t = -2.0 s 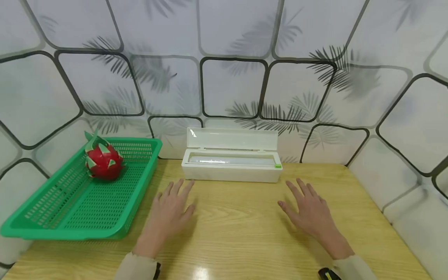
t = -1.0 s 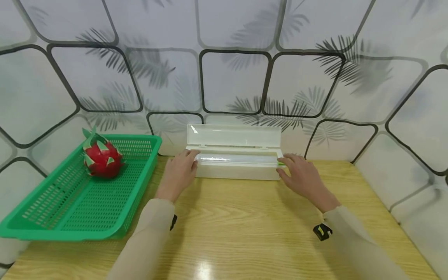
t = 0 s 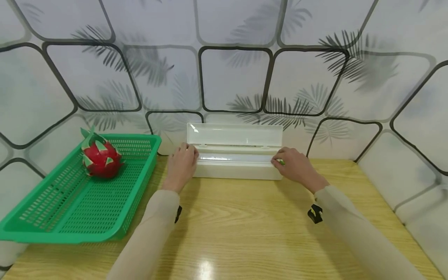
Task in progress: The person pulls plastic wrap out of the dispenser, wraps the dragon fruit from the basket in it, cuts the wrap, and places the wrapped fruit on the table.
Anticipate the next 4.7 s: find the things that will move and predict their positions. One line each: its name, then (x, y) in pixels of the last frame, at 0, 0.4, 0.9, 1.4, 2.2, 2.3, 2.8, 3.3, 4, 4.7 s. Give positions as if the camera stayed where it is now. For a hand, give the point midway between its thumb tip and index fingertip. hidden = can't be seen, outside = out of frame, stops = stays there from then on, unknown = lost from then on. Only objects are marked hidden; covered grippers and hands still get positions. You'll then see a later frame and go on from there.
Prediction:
left hand: (197, 154) (198, 148) (199, 145) (198, 145) (198, 145) (198, 145) (198, 148) (198, 148) (198, 150) (194, 147)
right hand: (272, 163) (268, 162) (267, 160) (269, 158) (270, 151) (272, 150) (274, 155) (275, 154) (281, 155) (282, 151)

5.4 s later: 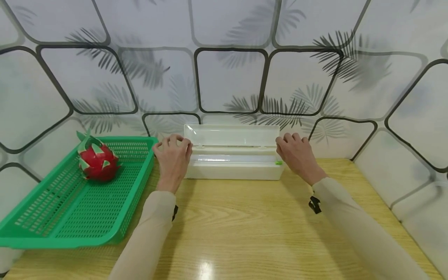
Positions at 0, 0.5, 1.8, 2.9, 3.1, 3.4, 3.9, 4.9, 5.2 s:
left hand: (189, 143) (188, 141) (186, 140) (193, 148) (193, 148) (191, 140) (191, 137) (189, 135) (189, 133)
right hand: (279, 145) (280, 142) (282, 138) (276, 146) (276, 146) (278, 142) (279, 138) (282, 135) (282, 134)

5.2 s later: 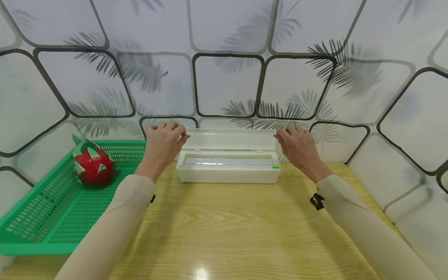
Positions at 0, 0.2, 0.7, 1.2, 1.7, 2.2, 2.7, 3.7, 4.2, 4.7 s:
clear plastic wrap: (230, 148) (231, 147) (230, 146) (230, 145) (230, 144) (230, 143) (230, 142) (230, 141) stops
left hand: (187, 136) (187, 135) (186, 134) (185, 134) (185, 132) (184, 131) (184, 129) (182, 124) (181, 122) (181, 120)
right hand: (279, 137) (279, 137) (279, 136) (279, 135) (279, 132) (279, 130) (280, 129) (282, 123) (282, 122) (282, 120)

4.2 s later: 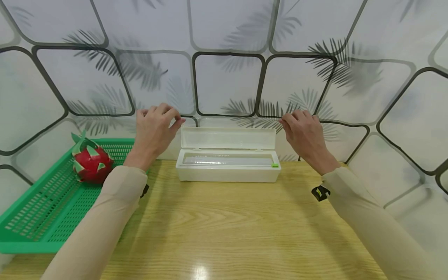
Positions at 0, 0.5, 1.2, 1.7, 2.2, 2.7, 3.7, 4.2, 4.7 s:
clear plastic wrap: (230, 138) (230, 137) (229, 135) (230, 134) (230, 133) (230, 131) (230, 129) stops
left hand: (181, 121) (180, 119) (179, 115) (178, 112) (177, 111) (176, 109) (176, 98) (176, 95) (175, 93)
right hand: (282, 121) (283, 119) (283, 115) (283, 114) (285, 112) (285, 110) (287, 105) (289, 101) (290, 97)

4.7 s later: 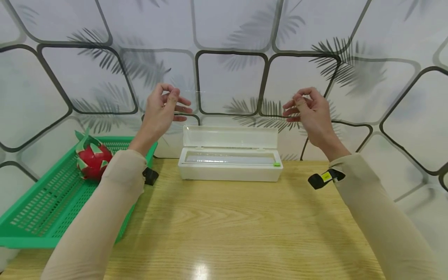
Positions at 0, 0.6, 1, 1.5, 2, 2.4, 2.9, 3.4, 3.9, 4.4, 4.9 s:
clear plastic wrap: (232, 124) (233, 123) (233, 122) (232, 120) (233, 119) (234, 118) (234, 116) (234, 115) (234, 114) (235, 112) (235, 109)
left hand: (178, 92) (177, 89) (176, 88) (174, 84) (174, 81) (173, 79) (172, 76) (171, 73) (170, 69) (170, 65) (170, 61)
right hand: (293, 96) (295, 94) (296, 92) (298, 90) (300, 88) (301, 86) (303, 83) (303, 80) (305, 77) (306, 73) (307, 69)

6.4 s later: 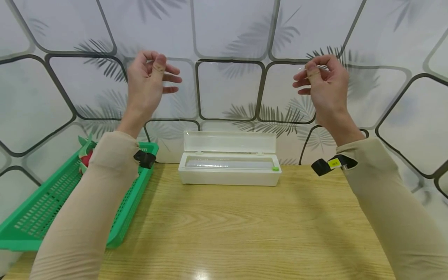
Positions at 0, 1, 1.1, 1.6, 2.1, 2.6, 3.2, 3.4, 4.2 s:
clear plastic wrap: (233, 108) (233, 106) (233, 106) (233, 106) (234, 115) (234, 126) (232, 153) (232, 161) (234, 185)
left hand: (165, 58) (161, 52) (161, 52) (159, 52) (157, 71) (159, 89) (169, 125) (173, 136) (185, 170)
right hand: (307, 64) (312, 59) (313, 59) (317, 59) (321, 74) (314, 93) (302, 124) (298, 134) (294, 175)

